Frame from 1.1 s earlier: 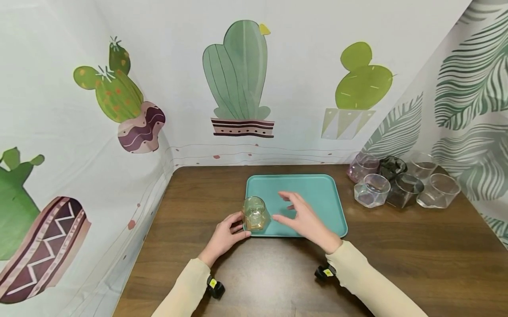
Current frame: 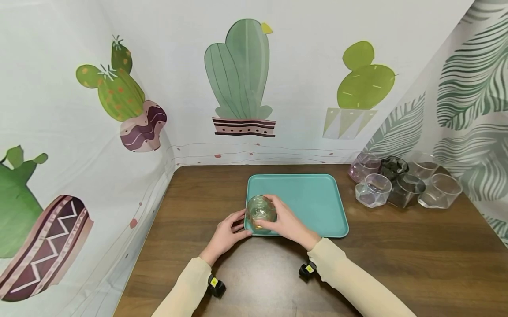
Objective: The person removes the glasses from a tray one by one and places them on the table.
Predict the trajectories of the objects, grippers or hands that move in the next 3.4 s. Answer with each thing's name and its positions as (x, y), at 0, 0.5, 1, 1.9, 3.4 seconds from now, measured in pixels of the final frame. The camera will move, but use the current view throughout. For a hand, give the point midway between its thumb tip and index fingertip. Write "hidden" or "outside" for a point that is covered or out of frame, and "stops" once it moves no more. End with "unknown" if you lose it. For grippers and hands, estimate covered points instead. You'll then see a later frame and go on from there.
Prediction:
yellow-tinted faceted glass: (261, 213) (282, 214) (313, 213) (369, 217) (390, 218)
right hand: (260, 210) (282, 210) (315, 208) (377, 215) (396, 215)

